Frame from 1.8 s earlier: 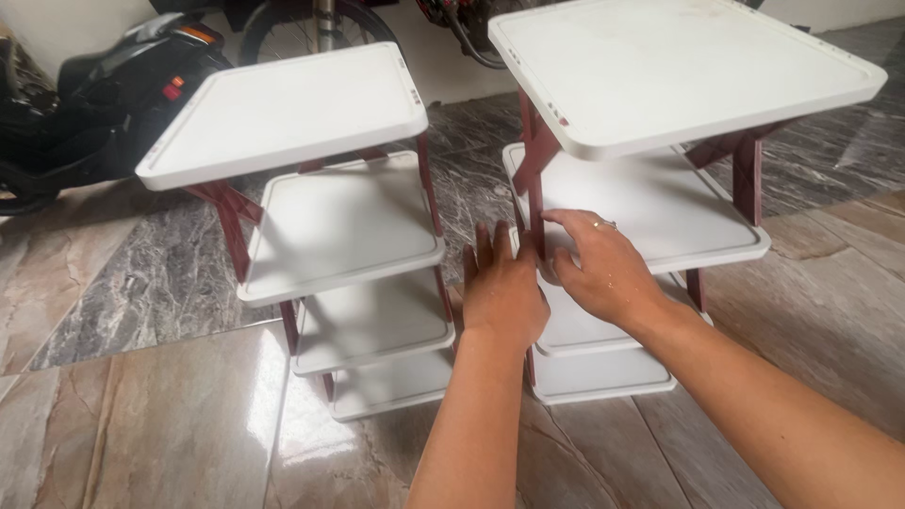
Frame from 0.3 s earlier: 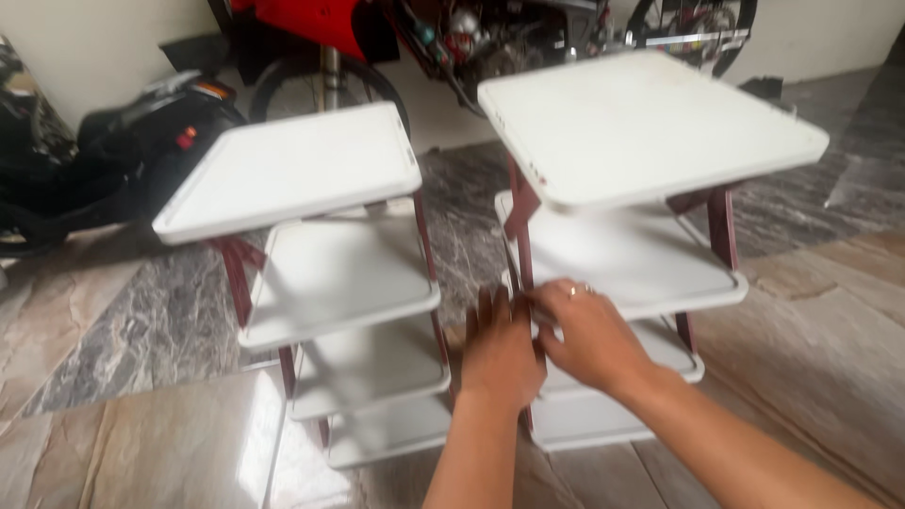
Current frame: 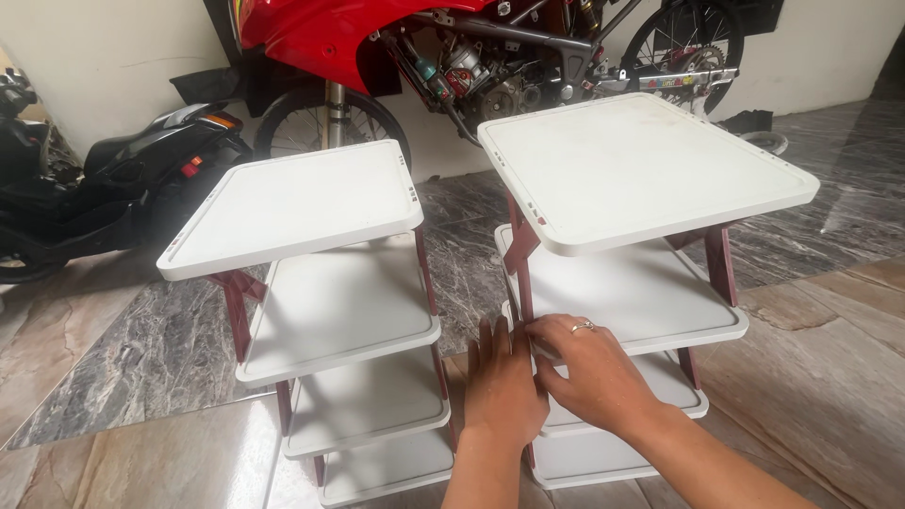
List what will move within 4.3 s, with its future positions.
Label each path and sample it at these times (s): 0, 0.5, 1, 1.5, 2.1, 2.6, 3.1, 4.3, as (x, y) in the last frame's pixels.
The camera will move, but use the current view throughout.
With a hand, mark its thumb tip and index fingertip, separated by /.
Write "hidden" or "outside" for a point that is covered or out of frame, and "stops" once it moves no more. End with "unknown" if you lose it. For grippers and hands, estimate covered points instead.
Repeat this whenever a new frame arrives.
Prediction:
maroon X-shaped brace: (520, 247) (520, 247) (520, 247) (520, 247) (520, 247) (520, 247) (520, 247) (536, 288)
left hand: (534, 377)/(517, 326) (533, 373)/(513, 323) (528, 375)/(513, 317) (524, 381)/(509, 322) (537, 414)/(515, 359) (546, 417)/(503, 368) (561, 438)/(503, 375) (519, 345)/(499, 297)
right hand: (546, 366)/(530, 334) (558, 367)/(527, 331) (546, 373)/(525, 324) (582, 357)/(542, 318) (574, 336)/(538, 301) (562, 334)/(542, 308) (550, 344)/(525, 321) (576, 339)/(554, 311)

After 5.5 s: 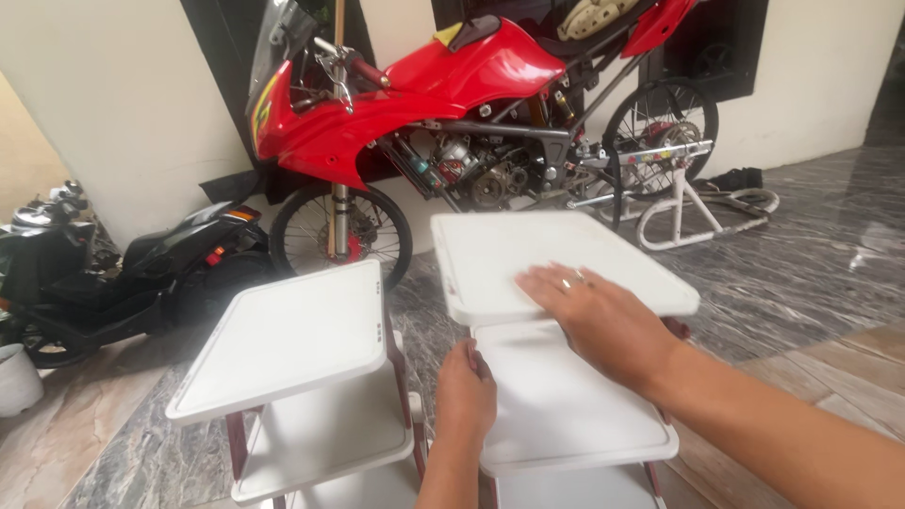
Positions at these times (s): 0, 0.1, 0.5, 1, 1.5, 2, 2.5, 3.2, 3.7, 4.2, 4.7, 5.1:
white plastic shelf tray: (554, 263) (548, 259) (566, 259) (575, 240) (694, 252) (698, 362) (710, 446) (733, 480) (740, 489) outside stops
maroon X-shaped brace: (471, 344) (467, 336) (470, 330) (451, 351) stops
left hand: (476, 355)/(472, 343) (476, 356)/(472, 343) (480, 356)/(474, 342) (495, 375)/(446, 368) (560, 409)/(532, 378) (619, 452)/(593, 389) (617, 456)/(586, 389) (620, 452)/(588, 391) (621, 450)/(587, 389) (619, 449)/(582, 387) (569, 422)/(550, 396) (570, 429)/(557, 408)
right hand: (571, 305)/(528, 278) (565, 299)/(521, 271) (587, 288)/(544, 258) (606, 256)/(568, 235) (730, 278)/(697, 242) (727, 385)/(722, 360) (735, 444)/(743, 435) outside/(700, 475) outside/(753, 499) (691, 483)/(711, 493) (642, 445)/(656, 454) (545, 394)/(546, 367)

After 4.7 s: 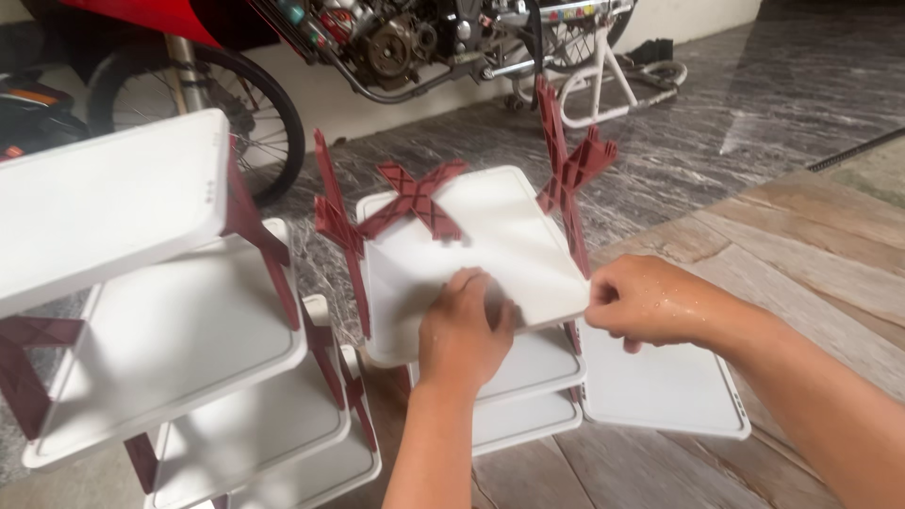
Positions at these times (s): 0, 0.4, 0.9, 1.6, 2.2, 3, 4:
maroon X-shaped brace: (414, 198) (414, 198) (414, 198) (414, 198) (411, 183) (479, 66) (657, 116)
right hand: (591, 316)/(604, 324) (482, 277)/(481, 249) (446, 263)/(447, 219) (453, 250)/(458, 238) (464, 219)/(482, 214) (550, 128)/(566, 124) (667, 184)/(671, 198)

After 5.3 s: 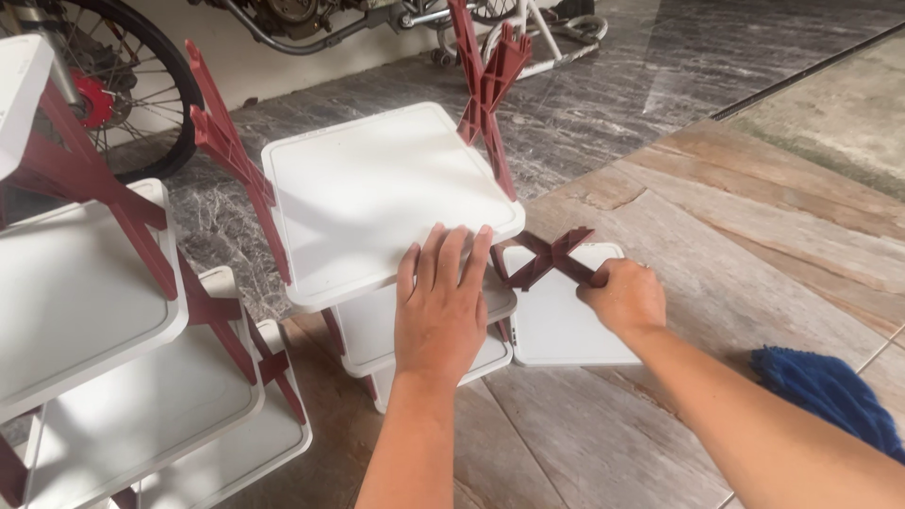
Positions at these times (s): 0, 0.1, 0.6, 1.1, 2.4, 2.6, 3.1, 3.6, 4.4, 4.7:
maroon X-shaped brace: (552, 254) (554, 254) (549, 315) stops
maroon X-shaped brace: (482, 96) (482, 96) (482, 96) (482, 96) (482, 96) (481, 95) (479, 99) (491, 128) (506, 124) (508, 127)
left hand: (474, 290)/(485, 230) (474, 291)/(484, 229) (475, 297)/(483, 229) (471, 294)/(481, 225) (458, 243)/(459, 233) (456, 240)/(443, 221) (456, 240)/(433, 210) (483, 249)/(442, 228) (494, 247)/(456, 215) (498, 244)/(455, 216)
right hand: (581, 292)/(594, 287) (584, 290)/(597, 285) (582, 284)/(592, 273) (598, 197)/(593, 191) (492, 198)/(502, 144) (494, 200)/(514, 151) (496, 194)/(509, 201) (496, 208)/(517, 217) (509, 198)/(524, 207) (513, 199)/(528, 209)

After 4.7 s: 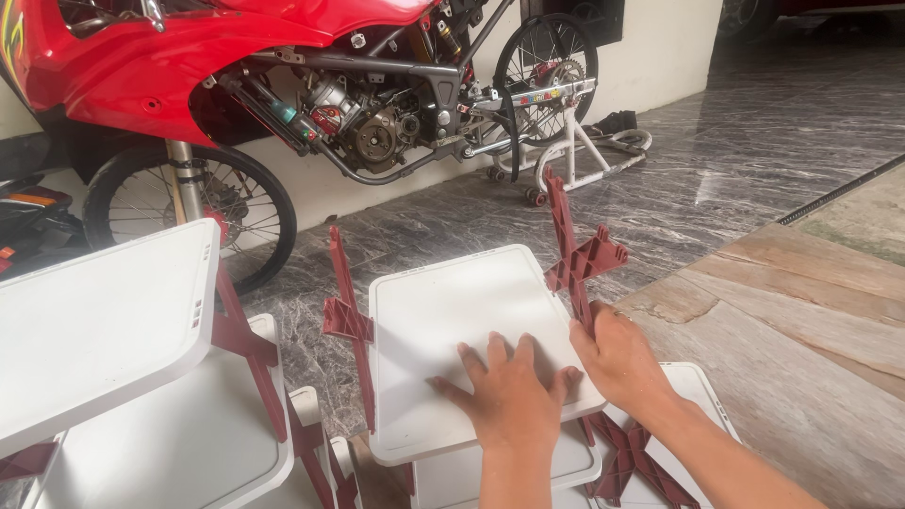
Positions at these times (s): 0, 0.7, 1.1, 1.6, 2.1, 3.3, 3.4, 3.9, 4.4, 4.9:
maroon X-shaped brace: (629, 452) (629, 452) (629, 452) (629, 452) (629, 452) (668, 417) (692, 415) (791, 425) (870, 454) (798, 434)
maroon X-shaped brace: (573, 267) (660, 214) (623, 333) (659, 374) (637, 436) (663, 410) (687, 408) (784, 418) (868, 449) (795, 428)
left hand: (567, 376)/(522, 342) (558, 376)/(513, 347) (561, 377)/(515, 338) (562, 373)/(516, 337) (561, 372)/(515, 336) (592, 376)/(582, 351) (619, 383)/(611, 351) (729, 429)/(713, 388) (703, 472)/(686, 433) (720, 485)/(705, 436)
right hand: (577, 325)/(592, 333) (633, 279)/(641, 311) (633, 389)/(651, 352) (639, 424)/(644, 433) (634, 472)/(620, 470) (682, 459)/(695, 455) (705, 457)/(721, 451) (805, 469)/(823, 456) (882, 500)/outside (824, 475)/(836, 455)

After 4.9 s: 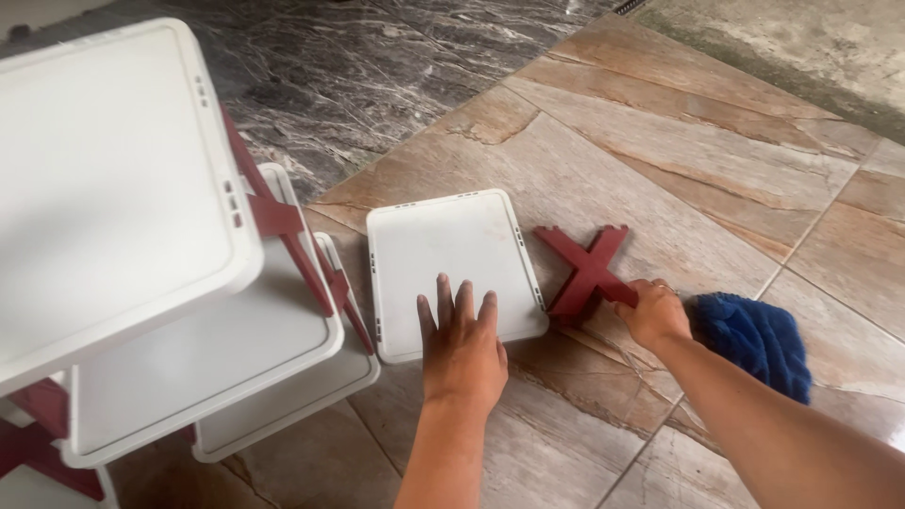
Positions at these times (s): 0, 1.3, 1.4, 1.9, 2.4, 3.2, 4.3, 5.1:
maroon X-shaped brace: (590, 273) (556, 347) (556, 347) (556, 347) (556, 347) hidden hidden hidden
left hand: (494, 344)/(487, 295) (249, 397)/(245, 345) (229, 411)/(232, 358) outside outside (39, 354)/outside (64, 344)/(74, 330) (46, 331)/(18, 313)
right hand: (611, 305)/(625, 284) (341, 165)/(337, 128) (291, 162)/(287, 125) (136, 224)/(129, 185) outside outside outside outside

